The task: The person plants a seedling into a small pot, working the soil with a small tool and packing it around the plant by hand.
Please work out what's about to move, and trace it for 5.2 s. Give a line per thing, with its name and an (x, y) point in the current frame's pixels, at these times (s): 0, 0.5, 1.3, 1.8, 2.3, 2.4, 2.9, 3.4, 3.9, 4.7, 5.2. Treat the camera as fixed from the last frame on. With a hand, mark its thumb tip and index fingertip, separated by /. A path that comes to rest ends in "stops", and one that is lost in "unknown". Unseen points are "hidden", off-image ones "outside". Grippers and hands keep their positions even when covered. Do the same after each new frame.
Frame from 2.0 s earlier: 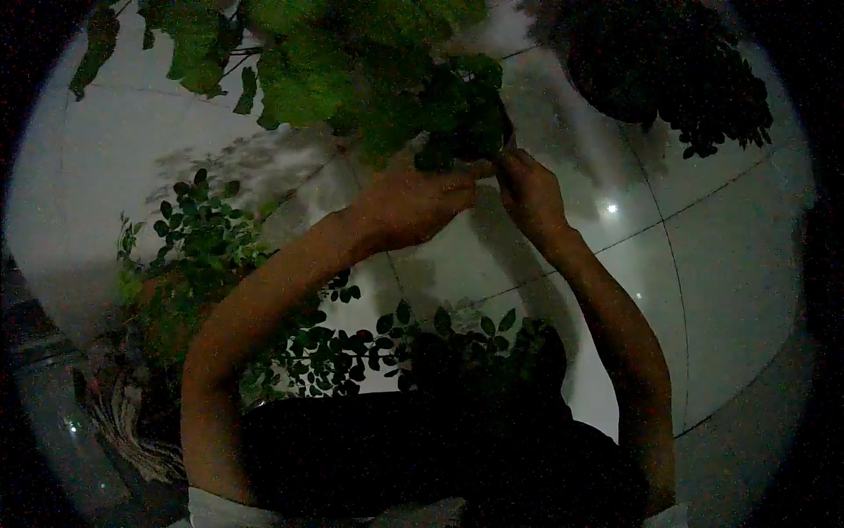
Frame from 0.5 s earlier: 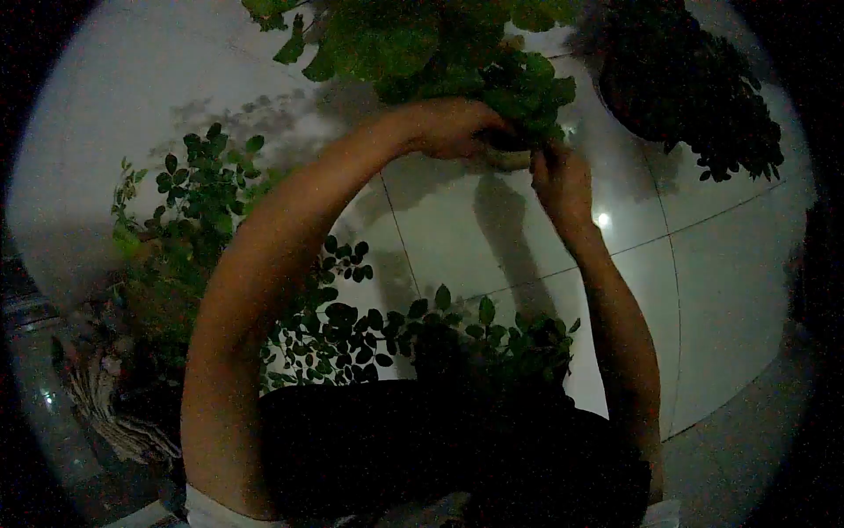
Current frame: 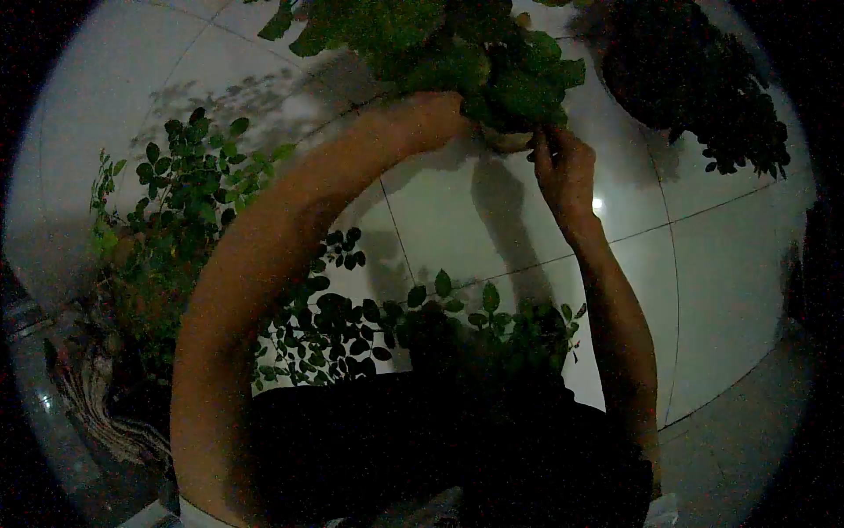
small dark soil tool: (547, 136) hidden hidden (535, 107) (525, 107) (526, 107) (531, 109) (536, 111) hidden hidden (515, 116)
broad-leaved green seedling: (522, 77) (539, 85) (543, 52) stops
left hand: (499, 118)/(524, 105) (508, 103)/(529, 89) (503, 74)/(520, 60) (504, 70)/(519, 55) (497, 70)/(510, 53) (499, 70)/(511, 53) (501, 68)/(511, 49) (499, 70)/(507, 50) (499, 67)/(505, 47) (507, 68)/(527, 53) (508, 65)/(528, 42)
right hand: (537, 132)/(538, 129) (525, 149)/(520, 136) (498, 125)/(496, 118) (527, 100)/(530, 101) (524, 106)/(515, 91) (530, 114)/(520, 99) (529, 113)/(526, 103) (525, 106)/(524, 97) (508, 116)/(506, 99) (505, 120)/(500, 106) (505, 116)/(500, 93)

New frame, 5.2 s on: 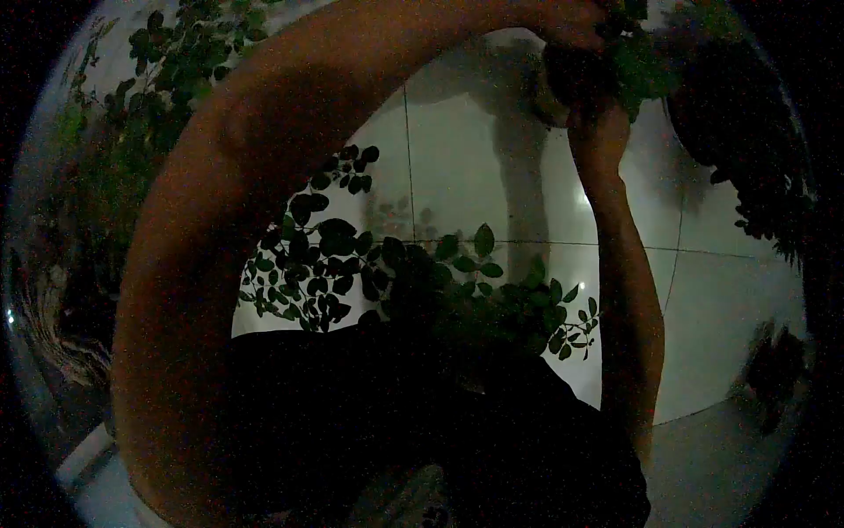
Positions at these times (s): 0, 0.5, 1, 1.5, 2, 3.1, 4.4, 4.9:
broad-leaved green seedling: (636, 57) (639, 49) (631, 51) (630, 35) (635, 28) (632, 36) (631, 45) (629, 47)
left hand: (596, 50)/(623, 41) (603, 49)/(605, 39) (597, 41)/(620, 26) (598, 31)/(609, 22) (602, 27)/(608, 26) (597, 31)/(617, 26) (597, 39)/(604, 30) (584, 38)/(582, 34)
right hand: (573, 95)/(580, 72) (566, 88)/(569, 65) (541, 67)/(548, 58) (542, 54)/(547, 46) (534, 45)/(542, 32) (554, 72)/(560, 64) (570, 96)/(570, 88) (592, 96)/(595, 87)

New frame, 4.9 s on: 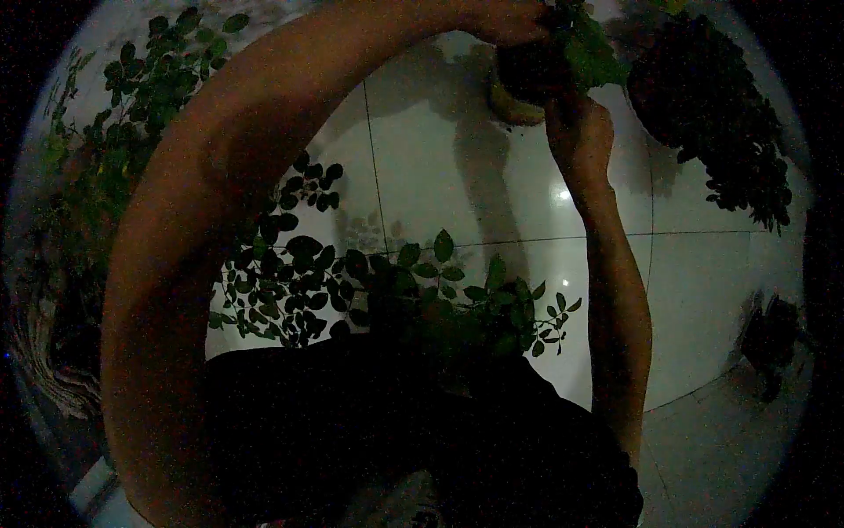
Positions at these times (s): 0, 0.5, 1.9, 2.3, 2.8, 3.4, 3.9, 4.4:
left hand: (539, 41)/(538, 36) (543, 41)/(553, 37) (544, 49)/(526, 45) (546, 51)/(529, 46) (561, 41)/(545, 36) (548, 41)/(533, 38) stops
right hand: (548, 98)/(551, 89) (541, 104)/(541, 96) (541, 109)/(540, 102) (498, 110)/(497, 104) (542, 97)/(548, 92) (536, 91)/(548, 87) (507, 98)/(515, 91) (497, 95)/(511, 74)

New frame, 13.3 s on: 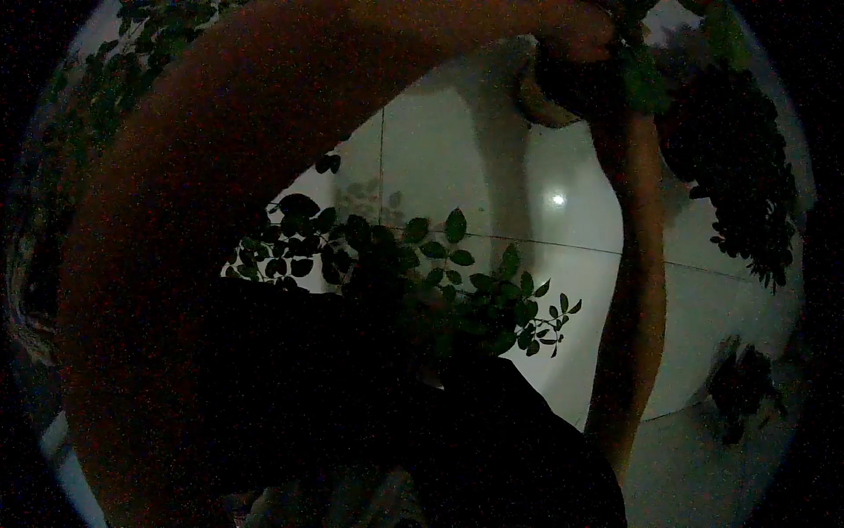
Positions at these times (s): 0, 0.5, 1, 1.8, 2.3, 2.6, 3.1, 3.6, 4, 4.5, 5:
broad-leaved green seedling: hidden hidden hidden (593, 60) (590, 54) (581, 57) (606, 55) (616, 46) (636, 51) (619, 52) (622, 58)
right hand: (577, 110)/(589, 102) (561, 100)/(562, 89) (550, 85)/(552, 84) (524, 79)/(533, 70) (529, 76)/(533, 71) (523, 101)/(524, 94) (594, 115)/(598, 109) (603, 104)/(604, 102) (618, 108)/(623, 107) (585, 101)/(594, 100) (577, 105)/(580, 102)

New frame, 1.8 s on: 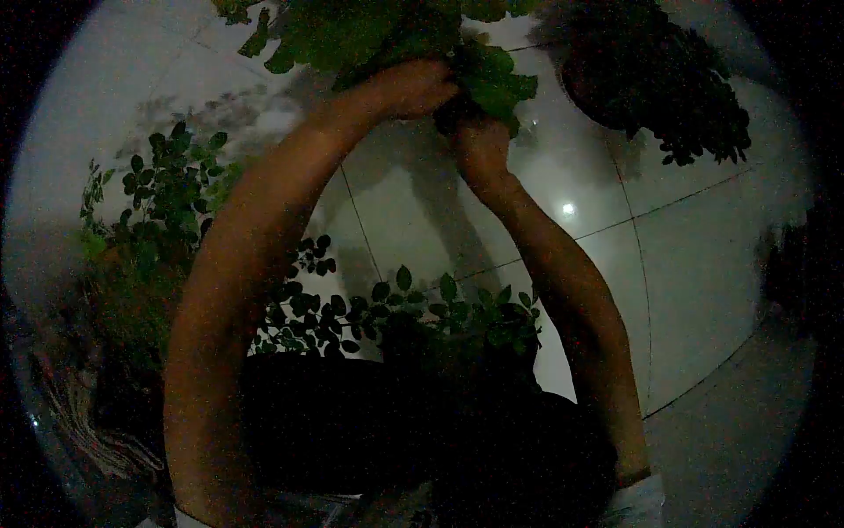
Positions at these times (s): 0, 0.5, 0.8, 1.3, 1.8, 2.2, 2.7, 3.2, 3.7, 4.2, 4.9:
broad-leaved green seedling: (491, 77) (484, 73) (482, 80) (500, 65) (507, 52) (526, 46) (512, 56) (517, 59) (518, 60) (515, 57) (522, 59)
left hand: (454, 90)/(447, 85) (449, 85)/(439, 82) (447, 84)/(436, 82) (466, 79)/(454, 78) (485, 68)/(471, 68) (495, 67)/(480, 67) (483, 71)/(471, 71) (481, 71)/(469, 69) (479, 72)/(468, 69) (480, 72)/(469, 69) (485, 72)/(475, 69)
right hand: (448, 122)/(450, 111) (445, 118)/(447, 113) (451, 141)/(452, 135) (508, 123)/(511, 116) (517, 109)/(519, 107) (528, 105)/(533, 102) (493, 115)/(501, 110) (494, 122)/(497, 118) (492, 123)/(492, 116) (536, 109)/(537, 104) (518, 111)/(519, 97)

